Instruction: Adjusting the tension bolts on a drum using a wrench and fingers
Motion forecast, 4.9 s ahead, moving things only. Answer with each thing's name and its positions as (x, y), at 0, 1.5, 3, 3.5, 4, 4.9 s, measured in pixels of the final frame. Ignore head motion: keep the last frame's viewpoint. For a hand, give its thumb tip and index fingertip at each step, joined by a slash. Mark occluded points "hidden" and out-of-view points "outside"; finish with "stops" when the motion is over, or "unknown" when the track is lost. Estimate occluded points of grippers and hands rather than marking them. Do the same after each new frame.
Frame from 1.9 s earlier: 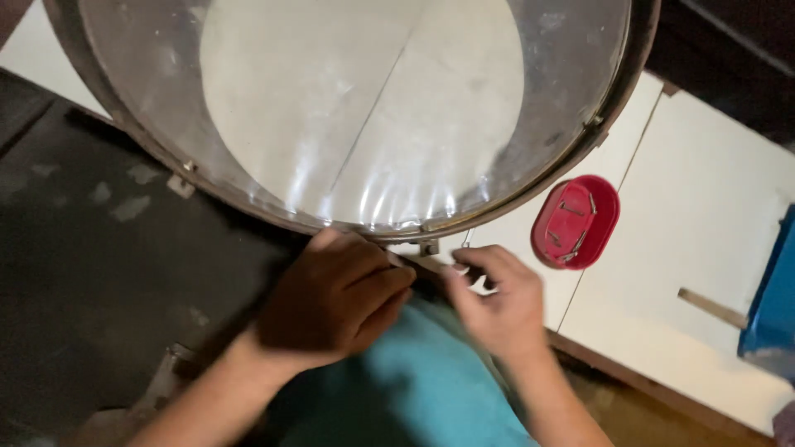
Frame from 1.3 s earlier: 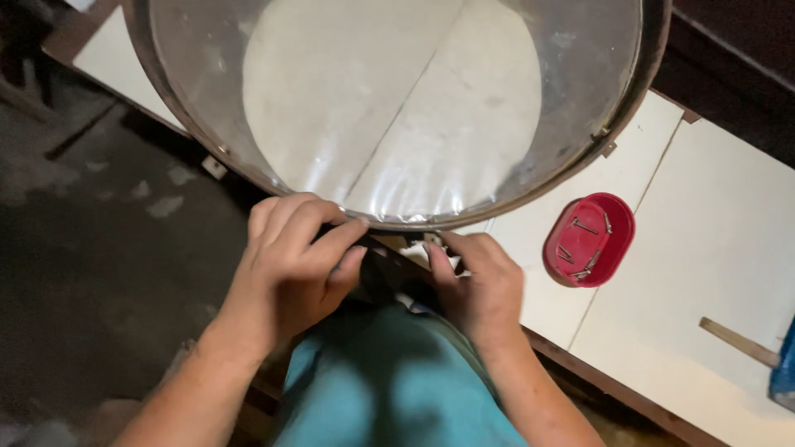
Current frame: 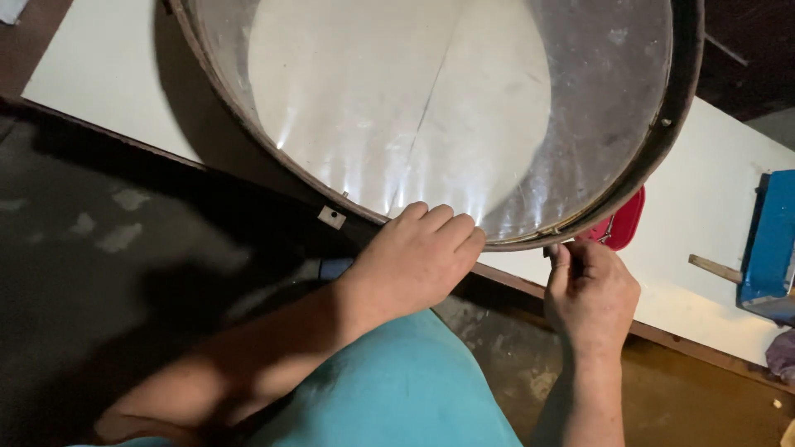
large drum with clear head: (435, 87) (438, 98) (509, 102) (499, 109) (494, 112) (458, 113)
small silver wrench: hidden hidden (568, 261) (557, 278) (559, 285) (543, 286)
left hand: (465, 242)/(465, 243) (454, 246)/(465, 248) (554, 258)/(545, 250) (561, 257)/(545, 248) (550, 254)/(547, 250) (538, 272)/(531, 262)
right hand: (559, 245)/(567, 252) (559, 253)/(561, 248) (564, 276)/(560, 280) (556, 292)/(551, 293) (568, 311)/(567, 321) (545, 313)/(535, 321)

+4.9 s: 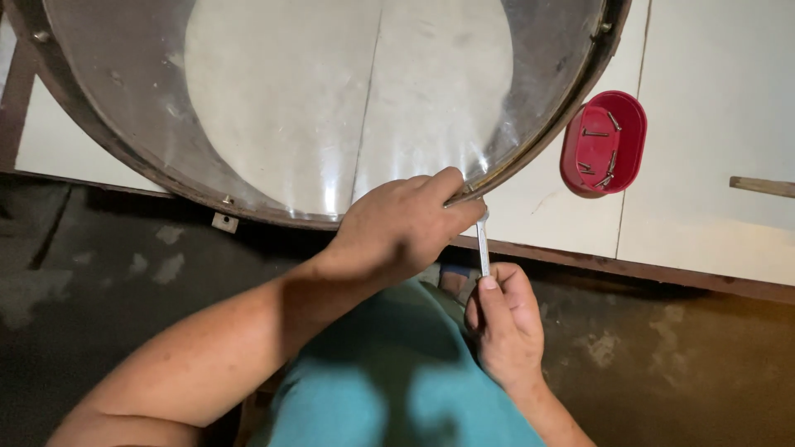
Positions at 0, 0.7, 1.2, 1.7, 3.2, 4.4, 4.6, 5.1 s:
large drum with clear head: (317, 81) (323, 87) (323, 92) (321, 96) (311, 88) (313, 90) (314, 90) (316, 98)
left hand: (458, 235)/(453, 224) (443, 233)/(452, 219) (456, 230)/(448, 223) (415, 254)/(445, 222) (465, 229)/(456, 220) (453, 239)/(459, 218) (457, 237)/(457, 221) (457, 231)/(456, 220)
right hand: (488, 277)/(481, 287) (491, 282)/(485, 290) (489, 279)/(483, 291) (508, 269)/(508, 272) (508, 275)/(503, 291) (494, 276)/(487, 295) (485, 276)/(475, 293) (481, 269)/(469, 284)

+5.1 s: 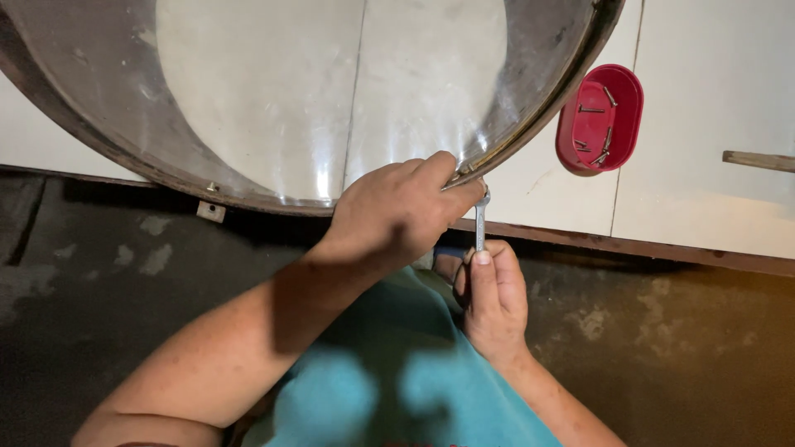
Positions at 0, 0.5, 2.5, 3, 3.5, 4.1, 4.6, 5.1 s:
large drum with clear head: (304, 75) (302, 72) outside outside outside (434, 7) (434, 22) (437, 36)
small silver wrench: (479, 227) (486, 222) hidden hidden (507, 161) (527, 173) (525, 182) (533, 182)
left hand: (457, 215)/(456, 203) (456, 214)/(464, 198) (484, 168)/(477, 179) (477, 166)/(467, 172) (468, 202)/(460, 213) (472, 201)/(470, 196) (477, 198)/(456, 210) (478, 190)/(457, 214)

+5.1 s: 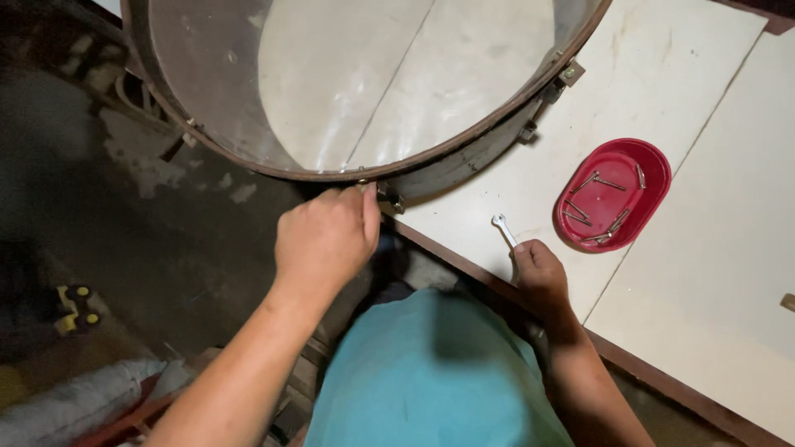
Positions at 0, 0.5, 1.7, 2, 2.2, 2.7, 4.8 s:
large drum with clear head: (360, 62) (359, 81) (337, 94) (329, 89) (302, 78) (259, 58) (231, 10)
metal tension bolt: (366, 186) (380, 190) (386, 205) (385, 197) (393, 199) (394, 205) hidden
left hand: (371, 201)/(352, 216) (369, 195)/(350, 215) (372, 205)/(355, 208) (378, 231)/(359, 231) (274, 208)/(263, 204) (278, 194)/(263, 170) (280, 157)/(281, 176)
right hand: (521, 249)/(513, 260) (521, 246)/(514, 255) (400, 215)/(404, 197) (383, 199)/(391, 195) (383, 191)/(392, 197) (385, 196)/(397, 201) unknown

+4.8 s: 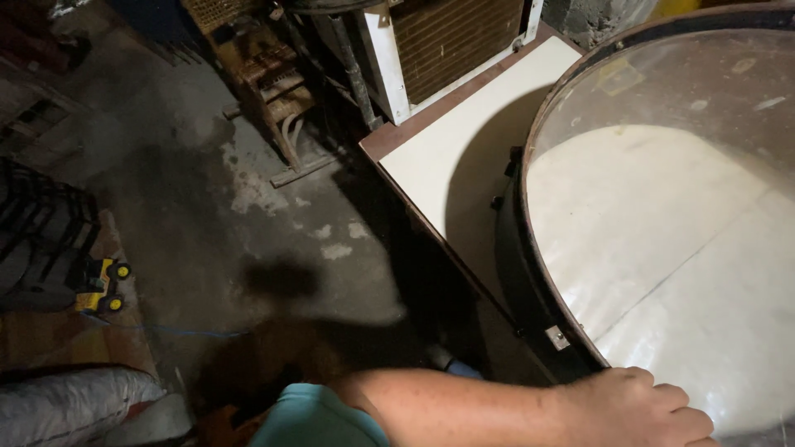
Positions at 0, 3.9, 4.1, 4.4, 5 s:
large drum with clear head: (671, 236) (677, 234) outside (691, 233) (702, 237)
left hand: (712, 432)/(669, 430) outside outside outside/(665, 444) outside/(667, 442)

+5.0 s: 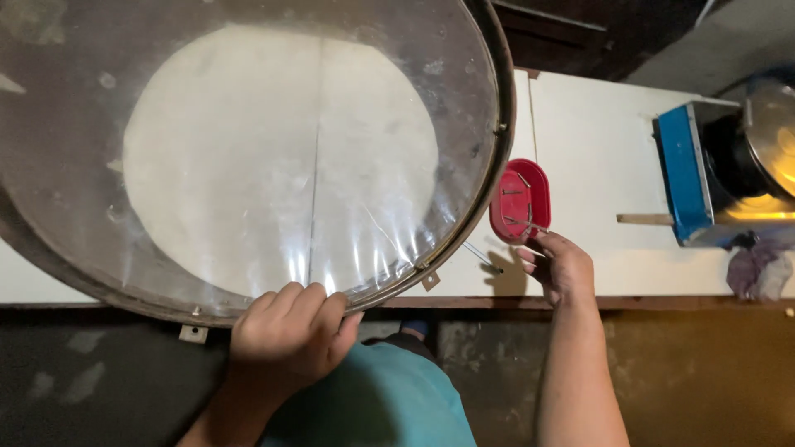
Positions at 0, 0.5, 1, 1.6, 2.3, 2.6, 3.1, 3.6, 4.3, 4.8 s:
large drum with clear head: (248, 130) (275, 137) (308, 118) (308, 117) (288, 117) (291, 107) (289, 97) (296, 69) (316, 80) (297, 77)
small silver wrench: (478, 256) (478, 256) (472, 243) (525, 245) (524, 76) (532, 114) (497, 200) (511, 211) (482, 249) (437, 263)
metal tension bolt: (532, 248) (519, 178) stops
left hand: (354, 307)/(323, 322) (368, 304)/(336, 314) (440, 282)/(415, 264) (197, 335)/(120, 355) (200, 303)/(87, 271) (135, 269)/(35, 208) (26, 171)/outside (214, 182)/(198, 132) (416, 242)/(432, 207) (397, 240)/(433, 204)
right hand: (532, 240)/(533, 238) (446, 292)/(449, 298) (474, 256)/(479, 252) (523, 243)/(517, 242) (503, 100)/(509, 108) (504, 136)/(508, 145) (462, 199)/(459, 197) (516, 210)/(488, 219) (485, 269)/(464, 267) (439, 283)/(424, 300)

